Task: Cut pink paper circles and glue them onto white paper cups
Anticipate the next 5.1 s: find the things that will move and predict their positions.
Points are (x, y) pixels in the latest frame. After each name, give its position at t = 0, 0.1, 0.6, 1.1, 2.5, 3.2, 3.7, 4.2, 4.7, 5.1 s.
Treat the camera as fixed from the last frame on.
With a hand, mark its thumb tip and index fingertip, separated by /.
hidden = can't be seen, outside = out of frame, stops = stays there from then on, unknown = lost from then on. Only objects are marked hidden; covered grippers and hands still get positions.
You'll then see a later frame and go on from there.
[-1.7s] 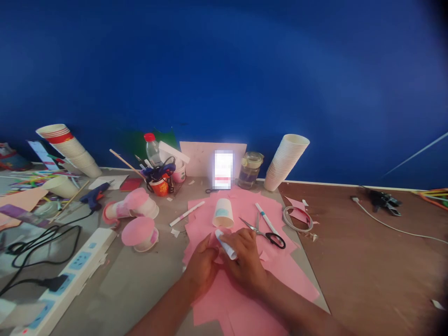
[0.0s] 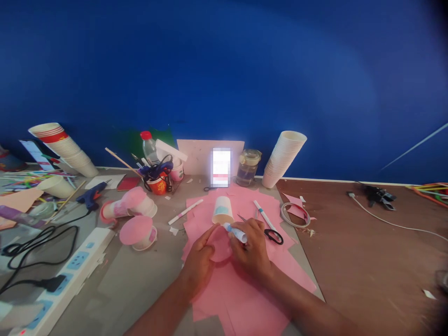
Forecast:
white glue stick: (235, 233) (236, 235) (237, 232) (229, 239) (228, 243) (230, 240) (226, 237) (243, 229) (241, 226) (235, 226)
left hand: (219, 250)/(219, 222) (218, 249)/(218, 221) (218, 249)/(218, 221) (217, 250)/(216, 220) (219, 253)/(223, 228) (222, 253)/(225, 230) (222, 254)/(226, 231) (214, 243)/(214, 219) (219, 246)/(217, 218) (224, 245)/(223, 228)
right hand: (233, 233)/(230, 229) (233, 236)/(228, 231) (234, 233)/(230, 229) (227, 239)/(223, 234) (227, 242)/(222, 237) (228, 240)/(223, 235) (224, 237)/(221, 232) (239, 232)/(238, 218) (233, 234)/(235, 217) (229, 232)/(228, 214)

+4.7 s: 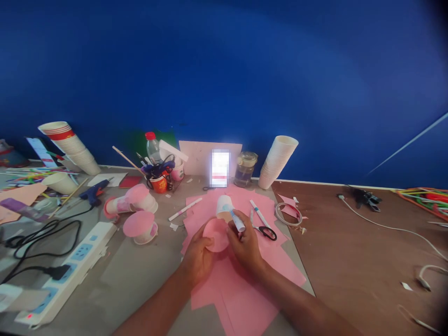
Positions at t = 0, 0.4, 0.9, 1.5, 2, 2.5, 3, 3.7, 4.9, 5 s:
white glue stick: (237, 221) (231, 221) (224, 234) (226, 230) (230, 228) (224, 224) (223, 234) (220, 241) (231, 237) (232, 236)
pink paper circle: (216, 234) (215, 237) (209, 230) (213, 234) (205, 228) (192, 222) (192, 221) hidden (187, 219) (187, 219)
left hand: (216, 239)/(215, 214) (221, 238)/(220, 223) (215, 236)/(215, 222) (215, 241)/(212, 216) (207, 233)/(202, 216) (193, 220)/(191, 209) (186, 212)/(193, 207) unknown
right hand: (230, 229)/(231, 212) (226, 226)/(226, 210) (221, 239)/(217, 228) (224, 229)/(220, 222) (230, 236)/(227, 223) (226, 230)/(224, 218) (222, 241)/(217, 235) (223, 246)/(215, 242) (228, 239)/(223, 233) (229, 238)/(223, 233)

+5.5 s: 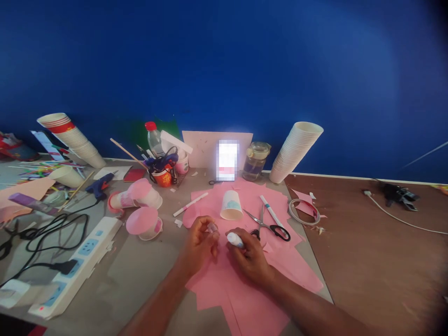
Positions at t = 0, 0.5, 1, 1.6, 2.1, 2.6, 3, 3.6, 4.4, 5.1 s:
white glue stick: (235, 240) (229, 238) (227, 237) (226, 238) (226, 239) (227, 239) (226, 242) (224, 237) (227, 246) (227, 246)
pink paper circle: (192, 217) (192, 217) (192, 217) (192, 217) (192, 217) (192, 217) (192, 217) (193, 217) (201, 226) (228, 234)
clear glue stick cap: (213, 229) (214, 230) (214, 231) (215, 231) (216, 232) (216, 232) (216, 232) (216, 232) (216, 244) (216, 244)
left hand: (216, 231)/(215, 225) (206, 222)/(217, 221) (209, 223)/(218, 225) (212, 227)/(219, 227) (215, 233)/(221, 228) (225, 249)/(223, 222) (233, 261)/(223, 224) (198, 220)/(192, 208) (204, 230)/(208, 231) (217, 245)/(223, 247)
right hand: (232, 244)/(227, 241) (228, 244)/(222, 239) (227, 243)/(221, 239) (227, 245)/(220, 240) (228, 247)/(222, 242) (227, 245)/(222, 240) (225, 247)/(224, 244) (228, 242)/(223, 238) (231, 243)/(227, 227) (248, 231)/(230, 216)

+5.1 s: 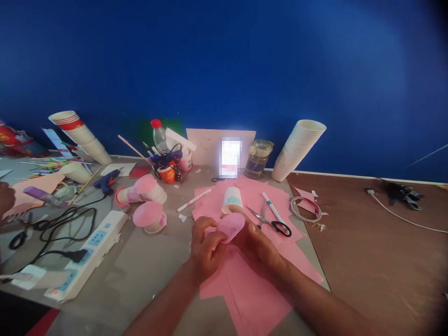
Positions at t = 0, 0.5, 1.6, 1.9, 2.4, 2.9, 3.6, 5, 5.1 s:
pink paper circle: (230, 227) (258, 209) (260, 210) (259, 203) (239, 205) (235, 208) (231, 210) (233, 206) (233, 206)
white paper cup with blue print: (232, 200) (232, 200) (228, 205) (233, 207) (231, 211) (230, 214) (229, 214) (231, 217) (232, 217)
left hand: (220, 237)/(226, 238) (215, 224)/(209, 209) (232, 212)/(225, 194) (233, 217)/(231, 195) (232, 221)/(235, 201) (234, 222)/(233, 201) (231, 220)/(234, 205) (233, 221)/(239, 208) (232, 222)/(238, 207)
right hand: (250, 224)/(233, 210) (273, 203)/(253, 192) (259, 211)/(254, 188) (253, 210)/(256, 184) (235, 215)/(231, 183) (238, 206)/(239, 179) (230, 203)/(221, 194) (238, 206)/(234, 198) (239, 204)/(234, 193)

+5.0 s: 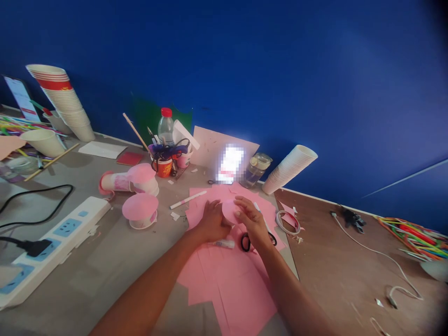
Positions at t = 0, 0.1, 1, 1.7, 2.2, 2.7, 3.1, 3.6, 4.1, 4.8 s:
pink paper circle: (233, 211) (233, 211) (228, 208) (235, 210) (228, 211) (228, 211) (228, 210) (228, 207) (223, 195) (224, 190)
white paper cup with blue print: (228, 221) (228, 222) hidden (227, 222) hidden hidden hidden hidden (226, 209) (227, 204)
right hand: (238, 211)/(234, 203) (240, 209)/(236, 198) (226, 212)/(221, 201) (235, 207)/(235, 193) (232, 208)/(224, 199) (234, 208)/(226, 199) (231, 207)/(227, 196) (226, 212)/(223, 201) (254, 201)/(248, 193) (234, 213)/(228, 204)

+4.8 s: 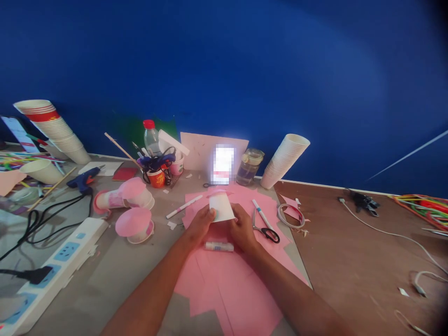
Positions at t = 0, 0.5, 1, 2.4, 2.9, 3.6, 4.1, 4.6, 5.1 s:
pink paper circle: (217, 193) (217, 198) (210, 202) (210, 205) (209, 206) (213, 209) (212, 212) (212, 212) (219, 201)
white paper cup with blue print: (221, 207) (225, 214) (218, 219) (219, 220) (218, 218) (223, 223) (223, 225) (223, 224) (226, 216)
right hand: (230, 215)/(222, 206) (232, 216)/(223, 208) (227, 221)/(216, 211) (227, 219)/(218, 216) (227, 218)/(218, 213) (228, 221)/(222, 204) (227, 220)/(221, 204) (227, 220)/(221, 204) (234, 217)/(229, 200)

